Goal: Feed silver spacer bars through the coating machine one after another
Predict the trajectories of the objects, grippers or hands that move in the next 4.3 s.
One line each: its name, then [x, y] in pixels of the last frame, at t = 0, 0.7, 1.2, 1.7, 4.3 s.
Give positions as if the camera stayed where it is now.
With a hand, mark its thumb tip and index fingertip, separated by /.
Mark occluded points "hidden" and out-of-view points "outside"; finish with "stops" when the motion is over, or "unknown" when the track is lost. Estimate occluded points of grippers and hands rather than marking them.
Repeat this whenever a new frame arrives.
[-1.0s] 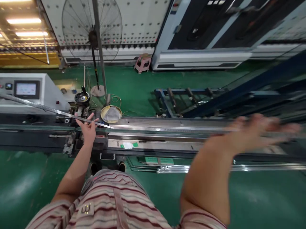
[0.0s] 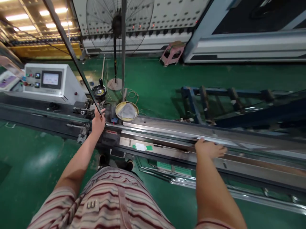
silver rectangular spacer bar frame: [148, 133] [106, 122] [155, 109] [106, 99] [132, 129]
right hand: [203, 139]/[210, 140] [135, 131]/[139, 129] [126, 119]/[128, 120] [90, 117]/[89, 119] [186, 135]/[192, 138]

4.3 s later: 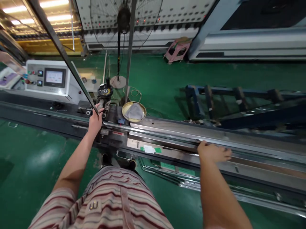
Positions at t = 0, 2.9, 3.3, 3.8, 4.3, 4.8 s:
silver rectangular spacer bar frame: [146, 133] [59, 97] [92, 143] [50, 220] outside outside
left hand: [103, 114]/[100, 104] [31, 163]/[29, 161] [14, 201]/[10, 197] unknown
right hand: [205, 141]/[210, 144] [51, 118]/[51, 120] [71, 165]/[73, 167] unknown

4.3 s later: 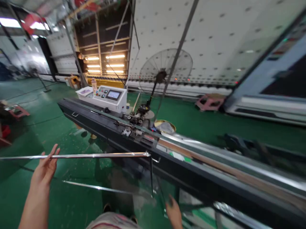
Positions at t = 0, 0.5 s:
left hand: [52, 157]/[44, 152] [68, 151]/[65, 139]
right hand: [166, 186]/[165, 183] [155, 164]/[149, 149]

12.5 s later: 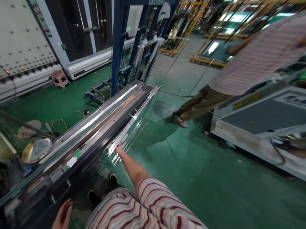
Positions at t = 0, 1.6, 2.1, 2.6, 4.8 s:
silver rectangular spacer bar frame: [134, 121] [69, 170] [60, 158] [81, 132] [13, 158]
right hand: [113, 145]/[113, 143] [60, 185]/[63, 176] [48, 169]/[52, 165] [81, 130]/[83, 125] [6, 176]/[10, 178]

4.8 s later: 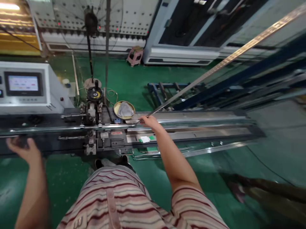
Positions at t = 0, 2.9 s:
silver rectangular spacer bar frame: [160, 108] [157, 128]
left hand: [36, 144]/[17, 141] [123, 120]/[118, 109]
right hand: [141, 117]/[138, 120] [183, 123]/[187, 124]

